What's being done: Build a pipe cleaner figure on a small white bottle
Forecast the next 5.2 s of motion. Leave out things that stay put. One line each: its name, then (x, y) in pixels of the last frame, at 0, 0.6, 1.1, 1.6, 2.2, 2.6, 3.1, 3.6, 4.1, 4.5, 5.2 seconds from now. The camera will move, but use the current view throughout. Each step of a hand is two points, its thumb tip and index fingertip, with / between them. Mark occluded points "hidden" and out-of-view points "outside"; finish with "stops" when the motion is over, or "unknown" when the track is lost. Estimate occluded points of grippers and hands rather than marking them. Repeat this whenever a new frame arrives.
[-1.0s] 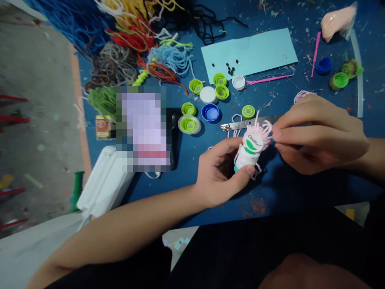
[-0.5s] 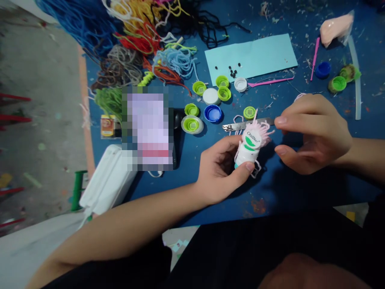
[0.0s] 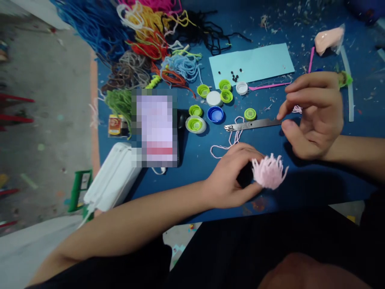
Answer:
small white bottle with pink yarn hair: (267, 173) (254, 160) (248, 144) (261, 126) (257, 157) stops
flat metal knife blade: (253, 124) (249, 121) (266, 105) (273, 138) (264, 172) (301, 140) (306, 100) (271, 133) (278, 110) (273, 123) (285, 89)
loose pale pink yarn strand: (230, 140) (230, 140) (239, 126) (233, 134) (233, 134) (236, 132) (237, 134) (247, 131) (254, 122) (253, 124) (252, 125)
left hand: (264, 183)/(267, 165) (250, 175)/(232, 162) (234, 145)/(228, 137) (219, 128)/(206, 121) (226, 130)/(220, 124) (217, 147)/(228, 144) (224, 134)/(228, 140) (252, 119)/(236, 118) (249, 120)/(253, 123) (249, 119)/(252, 126) (260, 122)/(259, 127)
right hand: (280, 125)/(272, 102) (265, 124)/(258, 118) (260, 124)/(269, 119) (263, 149)/(270, 137) (265, 171)/(264, 156) (284, 157)/(281, 131) (278, 105)/(287, 95) (255, 125)/(248, 121) (262, 118)/(265, 118) (263, 125)/(257, 121) (245, 124)/(255, 119)

